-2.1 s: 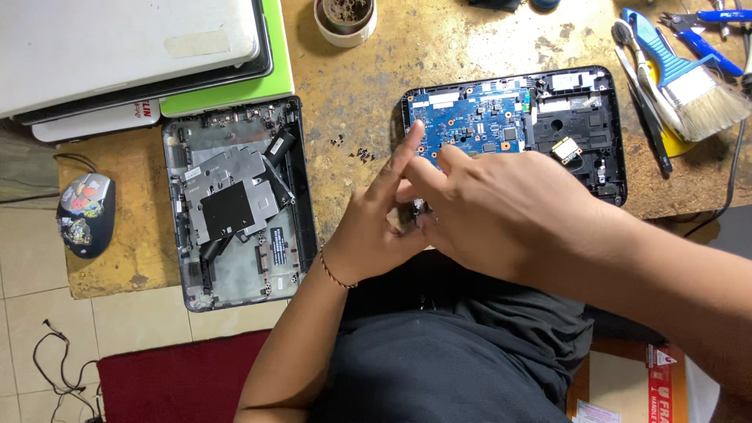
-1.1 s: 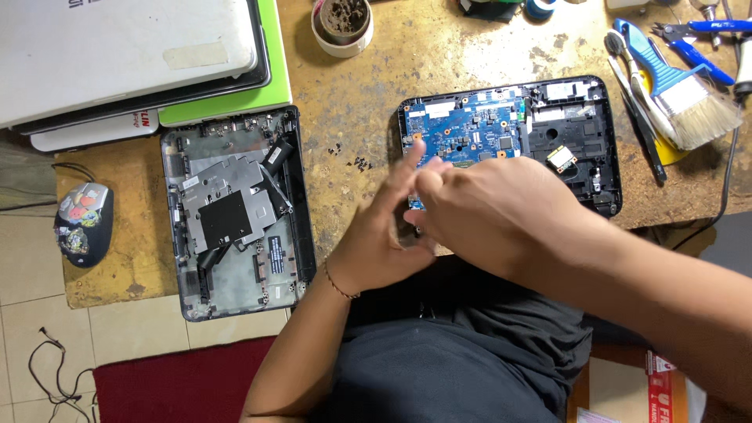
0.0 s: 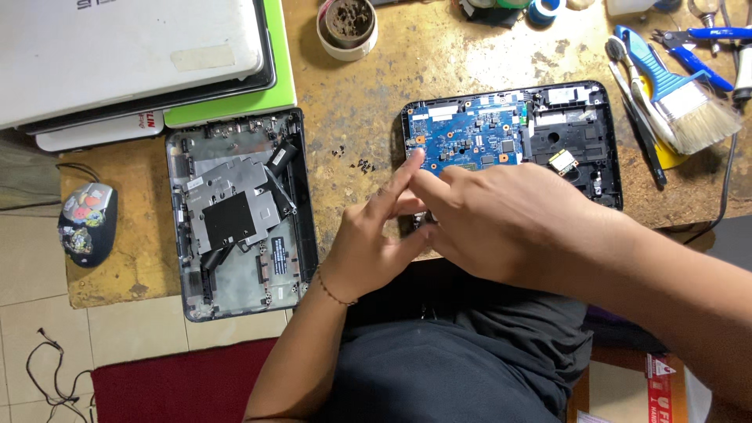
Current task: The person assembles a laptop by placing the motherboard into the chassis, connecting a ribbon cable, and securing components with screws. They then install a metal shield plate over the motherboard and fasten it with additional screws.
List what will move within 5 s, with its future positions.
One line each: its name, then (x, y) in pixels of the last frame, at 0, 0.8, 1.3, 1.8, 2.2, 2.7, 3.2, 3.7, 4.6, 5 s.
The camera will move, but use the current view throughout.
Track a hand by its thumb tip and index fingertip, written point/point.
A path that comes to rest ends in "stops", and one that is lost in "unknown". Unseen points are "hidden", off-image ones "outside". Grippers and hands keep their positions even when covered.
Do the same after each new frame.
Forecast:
grey and black precision screwdriver: (423, 216) (486, 233) (658, 152) (619, 160) stops
small wireless card with white label: (563, 162) (563, 162) (563, 162) (563, 162) (557, 140) (543, 161) (541, 164) (537, 167) (556, 150) (556, 150)
white toothbrush: (639, 94) (639, 94) (639, 94) (639, 94) (639, 94) (639, 94) (639, 94) (639, 94) (629, 77) (648, 68)
left hand: (437, 227)/(418, 163) (436, 248)/(439, 189) (439, 235)/(428, 182) (442, 229)/(431, 174) (519, 214)/(526, 175) (521, 204)/(525, 162) (522, 204)/(523, 164) (522, 205)/(524, 164) (521, 208)/(544, 153) (523, 204)/(529, 156)
right hand: (424, 229)/(425, 189) (474, 246)/(477, 230) (663, 174)/(675, 159) (616, 172)/(625, 158) (550, 155)/(571, 136) (547, 171)/(551, 154) (546, 171)/(548, 156) (542, 174)/(546, 161) (647, 100)/(661, 94) (655, 83)/(660, 91)

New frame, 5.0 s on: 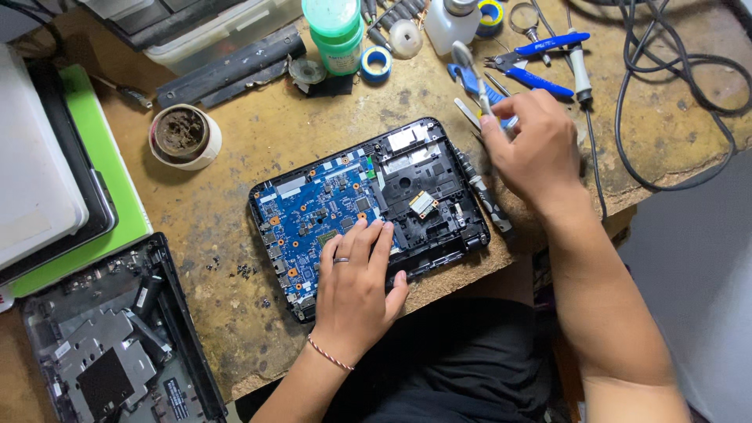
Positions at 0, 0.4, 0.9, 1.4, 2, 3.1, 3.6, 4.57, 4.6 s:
white toothbrush: (484, 100) (500, 36) (507, 37) (482, 141) (429, 275) (433, 276) (432, 264) (472, 243) (471, 241)
left hand: (402, 272)/(390, 225) (402, 272)/(388, 225) (403, 269)/(386, 225) (401, 270)/(388, 228) (404, 272)/(393, 228) (401, 272)/(372, 209) (400, 272)/(374, 212) (417, 263)/(398, 213) (419, 263)/(401, 213)
right hand: (486, 120)/(496, 124) (492, 50)/(509, 50) (494, 45)/(504, 48) (490, 164)/(476, 153) (439, 310)/(436, 273) (455, 318)/(442, 274) (450, 305)/(440, 262) (484, 283)/(480, 248) (484, 277)/(480, 243)

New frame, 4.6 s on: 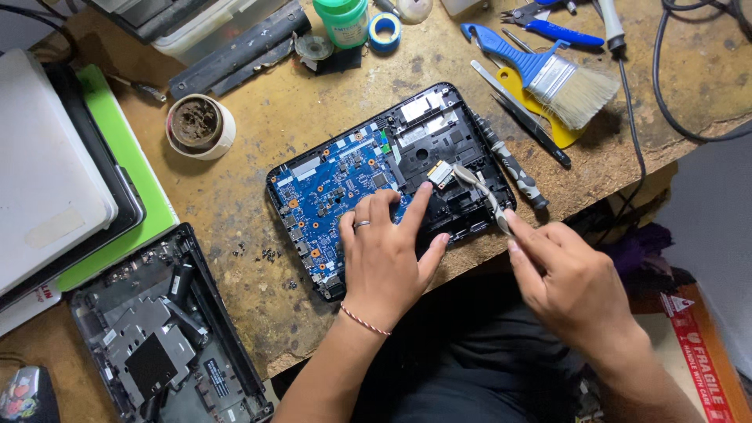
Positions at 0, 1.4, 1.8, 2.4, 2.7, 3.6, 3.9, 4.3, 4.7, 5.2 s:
small wireless card with white label: (442, 174) (445, 208) (439, 207) (438, 211) (437, 212) (432, 209) (428, 199) (430, 194) (427, 202) (428, 203)
white toothbrush: (497, 210) (495, 219) (495, 217) (497, 219) (493, 219) (500, 201) (542, 137) (474, 60) (483, 43) (474, 65)
left hand: (443, 236)/(421, 186) (429, 210)/(435, 219) (421, 208)/(430, 214) (420, 211)/(428, 219) (421, 212)/(428, 223) (417, 212)/(425, 222) (416, 211)/(424, 216) (418, 212)/(424, 201) (417, 215)/(421, 209) (420, 215)/(417, 209)
right hand: (514, 247)/(507, 211) (512, 238)/(495, 216) (509, 234)/(490, 213) (508, 232)/(487, 211) (503, 238)/(483, 216) (510, 222)/(500, 193) (549, 165)/(546, 149) (479, 71)/(483, 61) (496, 48)/(491, 39) (435, 217)/(437, 196)

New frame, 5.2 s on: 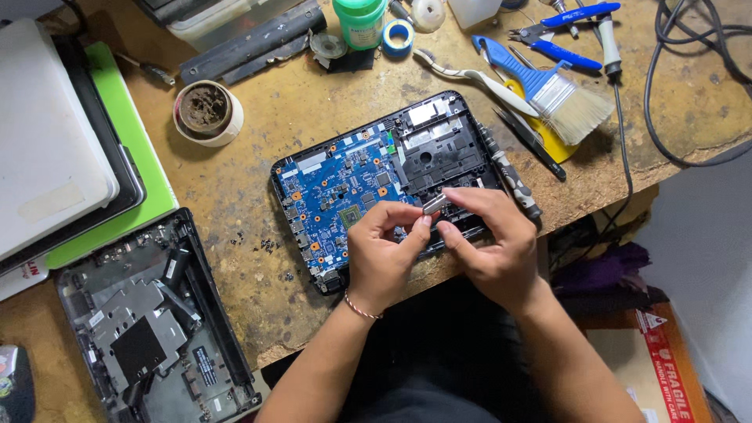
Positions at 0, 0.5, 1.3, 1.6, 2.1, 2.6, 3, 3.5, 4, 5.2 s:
grey and black precision screwdriver: (510, 174) (510, 174) (510, 174) (510, 174) (510, 174) (510, 174) (510, 174) (510, 174) (518, 160) (346, 249)
small wireless card with white label: (435, 204) (451, 202) (436, 205) (434, 205) (435, 205) (430, 206) (429, 206) (434, 205) (439, 200) (439, 200)
left hand: (426, 216)/(423, 210) (401, 226)/(418, 204) (413, 236)/(414, 216) (414, 235)/(413, 216) (415, 239)/(413, 212) (414, 247)/(418, 215) (410, 251)/(416, 215) (425, 254)/(431, 210) (387, 263)/(390, 250) (320, 311)/(316, 288)
right hand: (442, 218)/(445, 198) (447, 213)/(449, 186) (445, 215)/(428, 194) (443, 213)/(424, 191) (440, 214)/(426, 193) (436, 215)/(419, 195) (437, 215)/(412, 186) (458, 224)/(450, 196) (514, 183)/(526, 179) (398, 258)/(402, 241)

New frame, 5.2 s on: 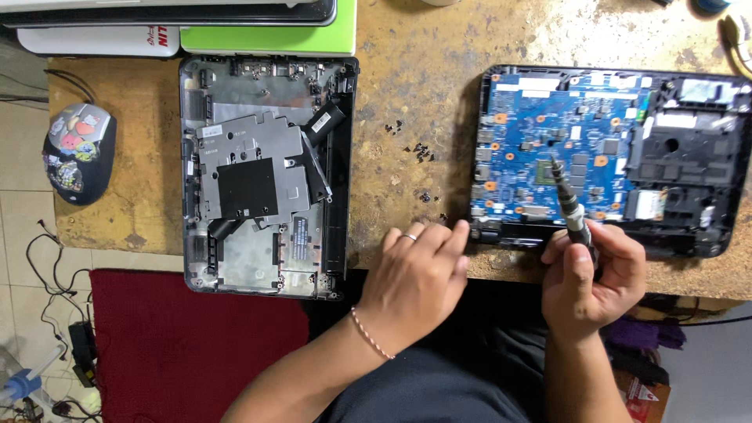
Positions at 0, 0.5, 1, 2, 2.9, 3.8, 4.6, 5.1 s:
grey and black precision screwdriver: (572, 214) (552, 207) (573, 229) (640, 321) (716, 388) outside outside outside
tiny black screw: hidden hidden (421, 199) (539, 260) (628, 317) hidden hidden hidden
left hand: (458, 253)/(461, 226) (422, 220)/(423, 216) (410, 205)/(414, 193) (528, 266)/(517, 259) (630, 327)/(640, 316) (627, 251)/(674, 224) (642, 248)/(679, 224) (636, 258)/(668, 224)
right hand: (581, 246)/(588, 230) (561, 240)/(570, 222) (576, 260)/(605, 253) (685, 356)/(701, 349) (728, 410)/outside outside outside outside

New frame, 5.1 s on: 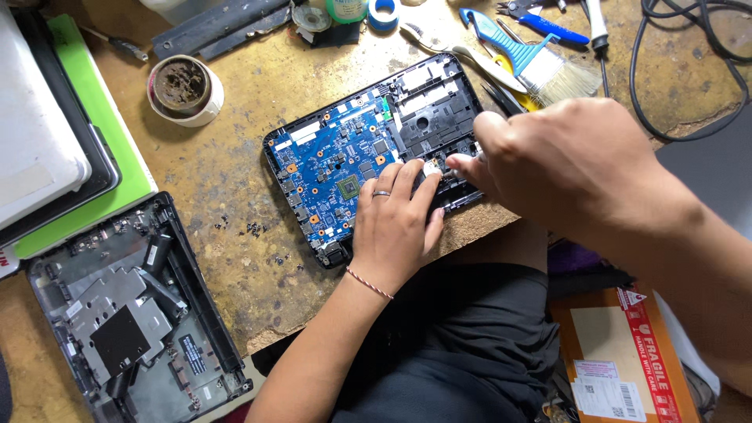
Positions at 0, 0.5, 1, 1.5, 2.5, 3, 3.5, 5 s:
grey and black precision screwdriver: (472, 159) (473, 156) (473, 153) (480, 154) (517, 129) (502, 127) hidden (406, 277)
left hand: (441, 211)/(436, 177) (439, 211)/(437, 176) (440, 212)/(435, 176) (439, 216)/(433, 179) (410, 252)/(407, 217) (259, 285)/(262, 276) (253, 286)/(252, 279) (301, 284)/(297, 285)
right hand: (456, 157)/(514, 155) (462, 151)/(513, 141) (460, 176)/(486, 129) (473, 181)/(494, 130) (518, 139)/(526, 125) (511, 153)/(521, 146) unknown

